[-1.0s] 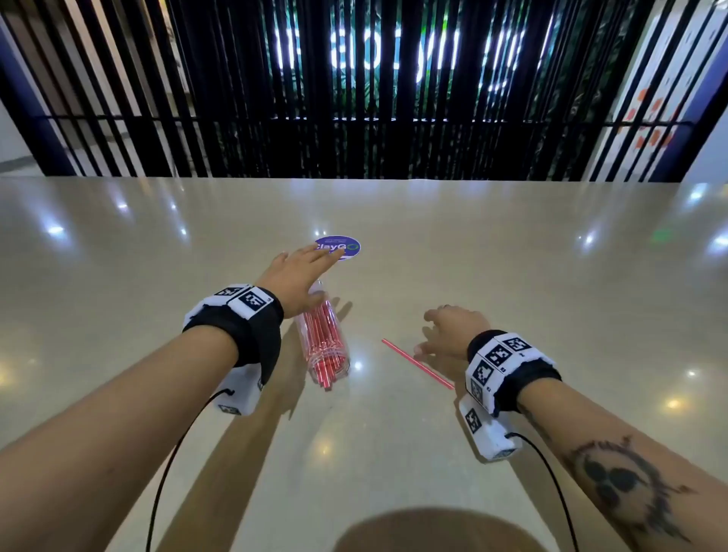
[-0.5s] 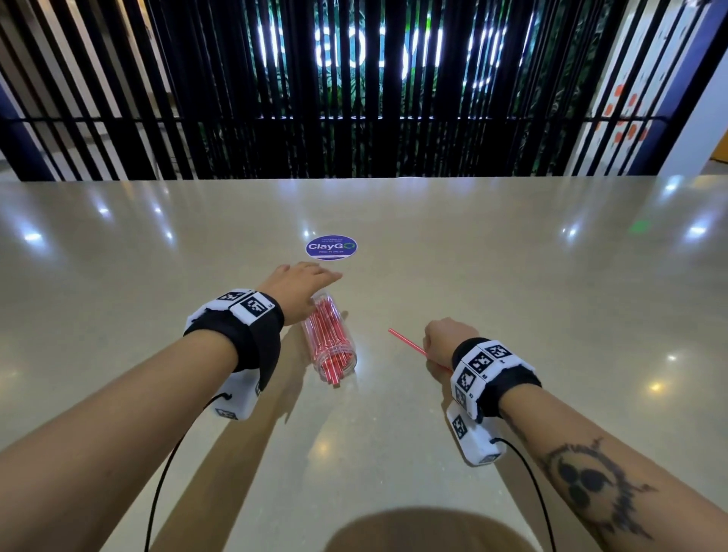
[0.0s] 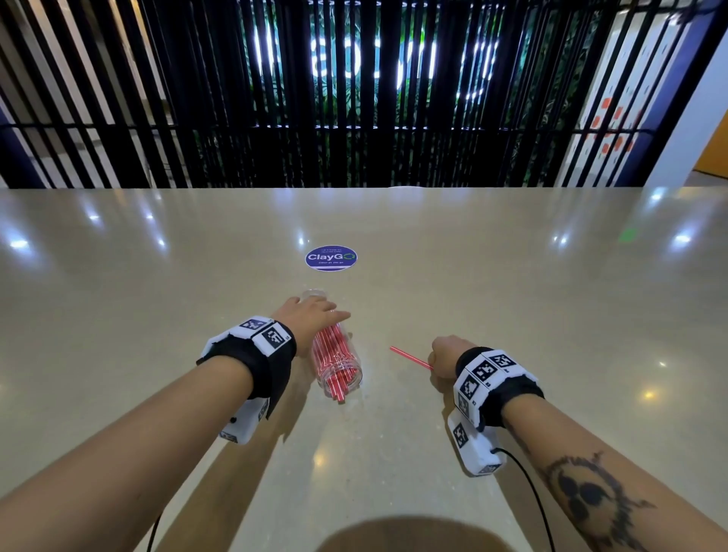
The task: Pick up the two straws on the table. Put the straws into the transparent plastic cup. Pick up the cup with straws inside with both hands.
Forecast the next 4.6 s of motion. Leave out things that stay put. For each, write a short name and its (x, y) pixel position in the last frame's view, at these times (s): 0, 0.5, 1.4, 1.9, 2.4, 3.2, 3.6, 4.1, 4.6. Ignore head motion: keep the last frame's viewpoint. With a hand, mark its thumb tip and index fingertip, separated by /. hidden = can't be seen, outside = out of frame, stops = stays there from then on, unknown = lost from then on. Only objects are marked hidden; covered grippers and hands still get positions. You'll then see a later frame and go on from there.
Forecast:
clear plastic cup with red straws: (331, 351) (335, 347) (348, 328) (345, 302) (343, 305) (347, 312) (349, 301) (311, 267) (308, 273)
pair of red straws: (423, 363) (425, 363) (422, 295) (388, 235) (356, 262) hidden hidden hidden hidden
left hand: (311, 341)/(349, 308) (324, 363)/(354, 328) (343, 350)/(350, 301) (353, 323)/(345, 281) (360, 326)/(350, 289) (358, 318)/(347, 297) (366, 311)/(342, 273) (323, 279)/(296, 259) (322, 288)/(292, 271)
right hand: (441, 375)/(441, 370) (440, 376)/(438, 369) (429, 298)/(428, 305) (387, 252)/(391, 255) (348, 268)/(347, 265) (341, 311)/(356, 261) (331, 289)/(349, 265) (300, 253)/(314, 239) (315, 273)/(320, 249)

